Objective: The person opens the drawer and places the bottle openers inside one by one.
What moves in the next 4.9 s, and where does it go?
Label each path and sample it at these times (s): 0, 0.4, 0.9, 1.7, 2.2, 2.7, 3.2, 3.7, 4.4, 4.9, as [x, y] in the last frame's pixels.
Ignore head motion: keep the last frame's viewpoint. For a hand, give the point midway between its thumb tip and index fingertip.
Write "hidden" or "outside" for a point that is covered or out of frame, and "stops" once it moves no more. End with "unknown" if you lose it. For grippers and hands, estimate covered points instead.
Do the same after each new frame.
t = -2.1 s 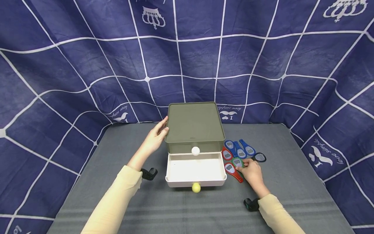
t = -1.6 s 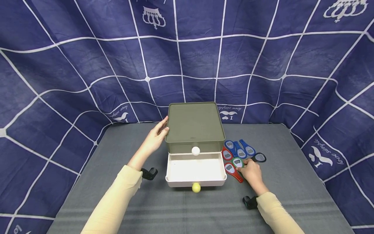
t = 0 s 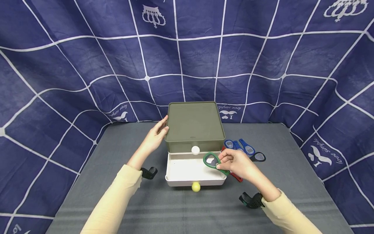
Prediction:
green bottle opener: [215, 163] [200, 171] [194, 175] stops
red bottle opener: [236, 175] [236, 175] [236, 175] [236, 175] [236, 175] [236, 175] [231, 170] [232, 172] [239, 163] [223, 163]
right hand: [216, 166] [201, 174] [195, 178] [206, 163] [231, 155] [233, 169] [232, 173] [233, 178] [239, 169] [224, 168]

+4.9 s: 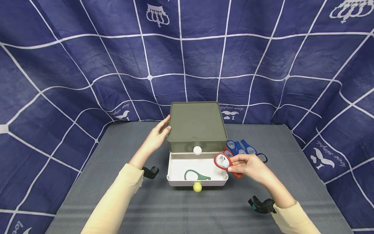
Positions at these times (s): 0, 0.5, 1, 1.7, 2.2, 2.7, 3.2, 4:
red bottle opener: [226, 164] [209, 167] [199, 170] stops
right hand: [226, 168] [208, 170] [198, 173] [198, 173] [203, 166] [235, 153] [260, 152] [265, 159]

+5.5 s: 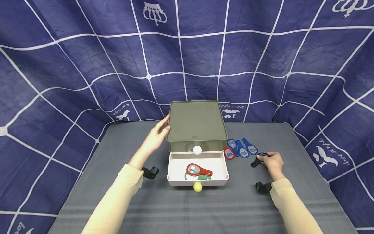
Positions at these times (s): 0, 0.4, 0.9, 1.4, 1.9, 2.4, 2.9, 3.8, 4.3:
black bottle opener: [259, 160] [257, 157] [243, 157] [226, 163] [207, 167] [200, 168] [198, 167] [197, 163] [197, 163]
right hand: [265, 158] [259, 153] [242, 152] [224, 158] [204, 164] [195, 167] [194, 165] [198, 168] [194, 192]

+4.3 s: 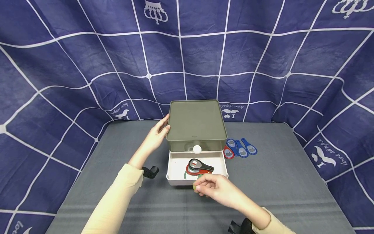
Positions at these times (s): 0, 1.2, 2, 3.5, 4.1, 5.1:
white drawer with yellow knob: [198, 170] [198, 170] [197, 170] [197, 160] [197, 156] [196, 156]
right hand: [194, 191] [191, 196] [193, 192] [193, 172] [192, 164] [193, 174]

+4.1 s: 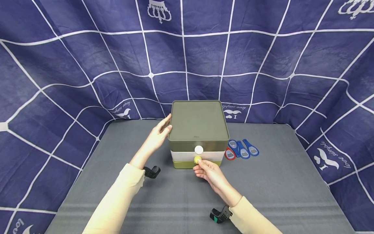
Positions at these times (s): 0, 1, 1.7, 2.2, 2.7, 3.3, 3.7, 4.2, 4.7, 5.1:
yellow-green drawer with dark knob: [194, 164] [194, 164] [194, 164] [197, 164] [197, 165] [197, 171] [198, 173] [198, 176] stops
right hand: [194, 165] [194, 174] [194, 172] [194, 172] [193, 173] [194, 183] [195, 189] [195, 194] stops

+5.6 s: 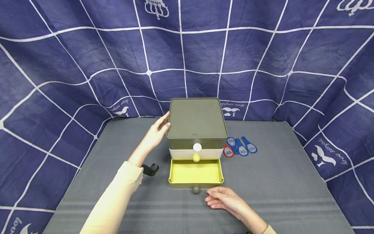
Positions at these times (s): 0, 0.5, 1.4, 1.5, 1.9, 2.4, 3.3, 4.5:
blue bottle opener: [250, 146] [250, 146] [250, 146] [250, 146] [250, 146] [248, 145] [250, 148] [219, 169]
right hand: [205, 197] [228, 181] [250, 143] [251, 142] [252, 143] [251, 148] [254, 147] [219, 167]

